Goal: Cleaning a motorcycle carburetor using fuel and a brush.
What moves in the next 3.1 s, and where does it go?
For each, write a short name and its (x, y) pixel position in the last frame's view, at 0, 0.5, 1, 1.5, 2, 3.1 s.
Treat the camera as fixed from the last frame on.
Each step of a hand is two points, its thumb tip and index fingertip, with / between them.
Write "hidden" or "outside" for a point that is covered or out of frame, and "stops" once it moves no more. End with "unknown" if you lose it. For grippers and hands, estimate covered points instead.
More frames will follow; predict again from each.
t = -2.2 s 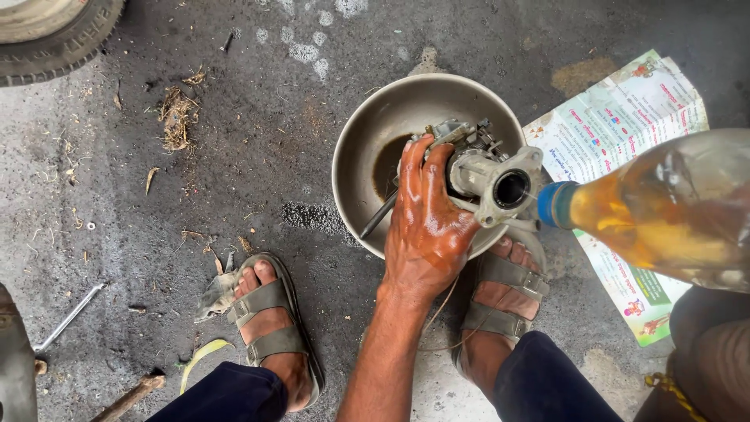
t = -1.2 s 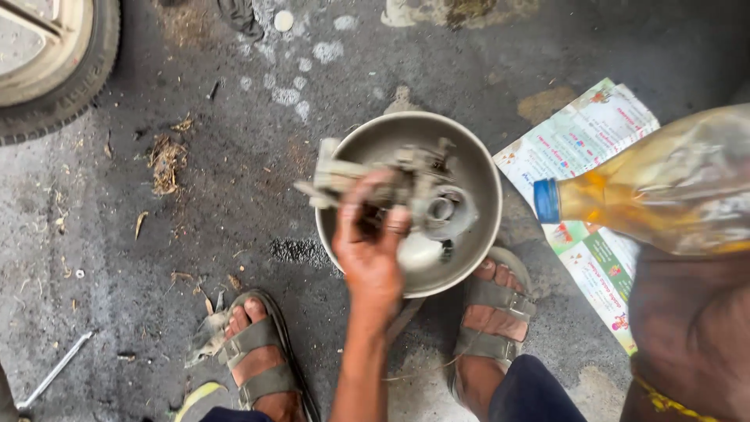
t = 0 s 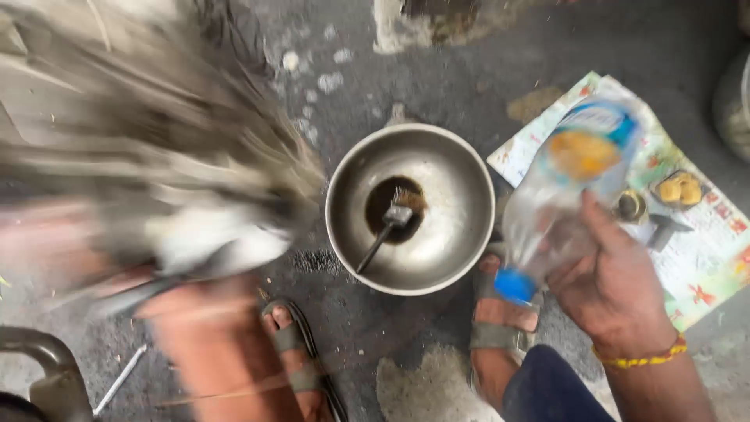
metal carburetor body: (164, 164) (333, 159) (379, 201) (389, 215) (508, 271) (598, 137)
plastic fuel bottle with blue cap: (565, 193) (714, 331) (655, 344) (673, 355) stops
left hand: (254, 206)/(251, 187) (317, 179)/(323, 115) (347, 193)/(358, 143) (342, 187)/(381, 176) (468, 356)/(545, 286) (251, 40)/(259, 4)
right hand: (599, 192)/(576, 189) (594, 345)/(625, 333) (630, 330)/(660, 306) (698, 262)/(688, 261) (559, 224)/(525, 133) (557, 187)/(554, 175)

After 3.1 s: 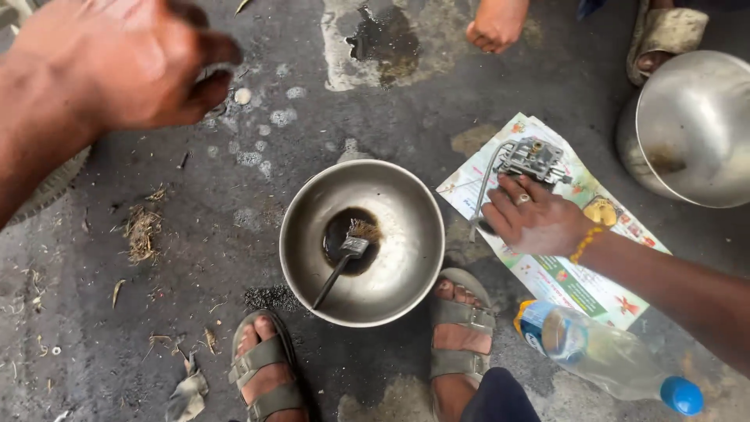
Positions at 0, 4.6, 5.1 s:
metal carburetor body: (530, 168) hidden (506, 154)

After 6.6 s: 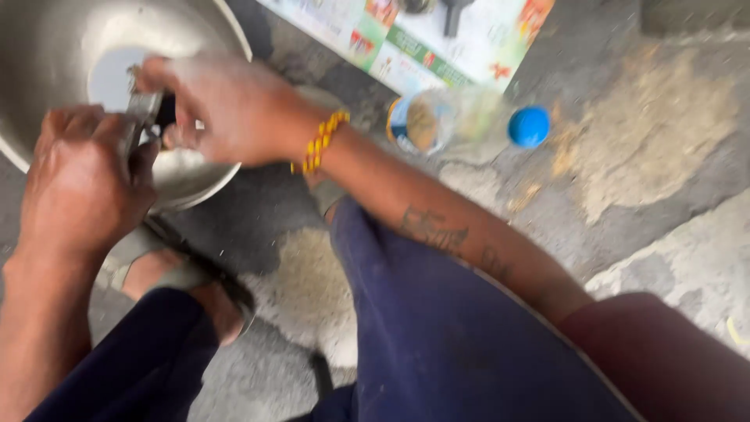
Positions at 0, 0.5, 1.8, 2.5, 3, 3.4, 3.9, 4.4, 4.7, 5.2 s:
plastic fuel bottle with blue cap: (466, 123) (466, 123) (466, 123) (452, 99) (389, 71) outside outside outside outside outside
black diaphragm slide with needle: (454, 14) (454, 14) (242, 134) (142, 126) (108, 121) (139, 119) (122, 124) (154, 136) (165, 135) (139, 136)
black-handled paintbrush: (141, 115) (49, 94) outside stops
left hand: (146, 151)/(128, 129) (117, 161)/(99, 128) (191, 199)/(140, 77) (110, 169)/(30, 82) (30, 149)/(37, 96) (61, 107)/(77, 92) (5, 88)/(61, 103) (92, 111)/(83, 124) (79, 114)/(113, 115) (38, 102)/(85, 125)
right hand: (165, 144)/(138, 90) (261, 150)/(220, 64) (210, 177)/(134, 136) (491, 95)/(457, 51) unknown

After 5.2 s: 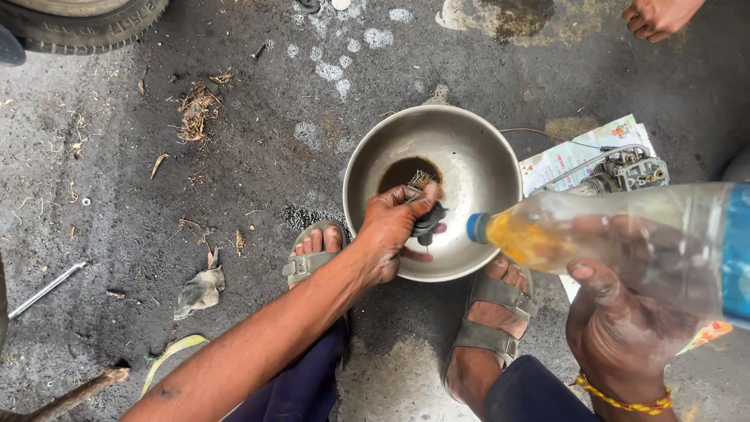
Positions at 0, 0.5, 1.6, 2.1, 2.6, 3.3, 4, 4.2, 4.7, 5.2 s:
black diaphragm slide with needle: (429, 220) (435, 226) (442, 213) (449, 213) (442, 206) (441, 211) (443, 215) (445, 212) (441, 204) (442, 199)
left hand: (436, 189)/(430, 206) (449, 210)/(445, 215) (433, 200)/(426, 199) (444, 199)/(428, 198) (441, 217)/(432, 189) (441, 199)/(436, 189) (445, 198)/(433, 206) (439, 206)/(429, 199) (432, 197)/(425, 193) (433, 189)/(428, 197)
right hand: (579, 269)/(659, 239) (563, 277)/(604, 259) (574, 270)/(611, 262) (594, 264)/(654, 244) (580, 260)/(643, 244) (589, 264)/(663, 242) (583, 262)/(651, 241) (583, 259)/(651, 239) (570, 264)/(627, 232) (586, 261)/(655, 231)

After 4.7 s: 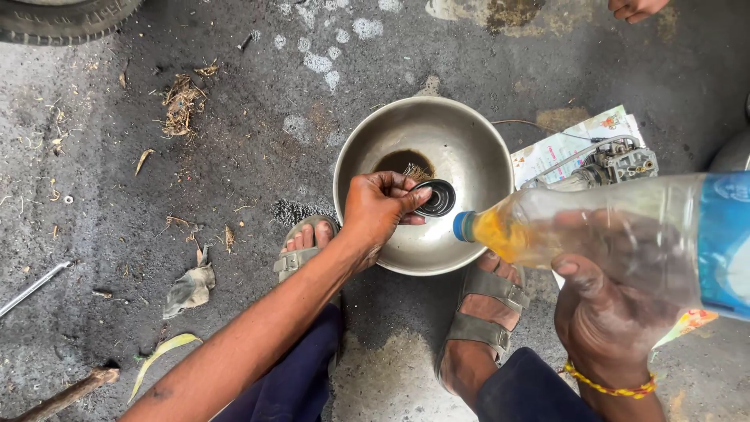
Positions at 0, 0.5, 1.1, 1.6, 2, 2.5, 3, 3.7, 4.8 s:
plastic fuel bottle with blue cap: (615, 234) (633, 236) (631, 234) (630, 231) (633, 229) (628, 230) stops
left hand: (425, 192)/(418, 187) (427, 184)/(421, 191) (431, 198)/(428, 191) (434, 215)/(419, 202) (434, 199)/(426, 201) (433, 198)/(427, 192) (431, 210)/(423, 193) (428, 198)/(428, 187) (420, 174)/(422, 188)
right hand: (564, 260)/(622, 228) (581, 257)/(650, 227) (559, 249)/(630, 241) (586, 256)/(677, 231) (590, 252)/(671, 224) (588, 250)/(673, 229) (585, 247)/(672, 230) (592, 252)/(701, 241) (597, 251)/(684, 238)

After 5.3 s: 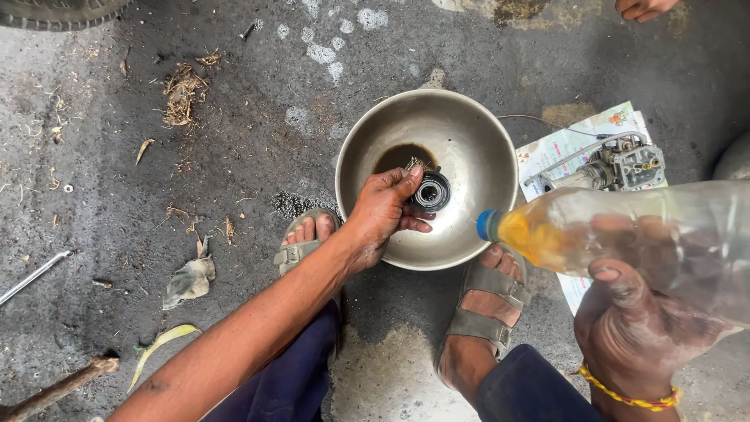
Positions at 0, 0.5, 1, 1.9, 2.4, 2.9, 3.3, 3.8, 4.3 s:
black diaphragm slide with needle: (430, 192) (429, 192) (430, 192) (432, 193) (422, 177) (431, 190) (426, 190) (429, 179) (420, 171)
left hand: (417, 167)/(431, 183) (421, 173)/(423, 178) (418, 188)/(425, 187) (437, 194)/(436, 201) (432, 185)/(430, 185) (443, 197)/(421, 192) (443, 189)/(442, 192) (448, 218)/(438, 177) (445, 210)/(433, 166)
right hand: (602, 256)/(715, 245) (602, 256)/(694, 236) (609, 256)/(676, 244) (608, 253)/(678, 239) (607, 249)/(665, 240) (606, 250)/(667, 242) (607, 247)/(677, 233) (604, 256)/(674, 244) (596, 254)/(695, 229)

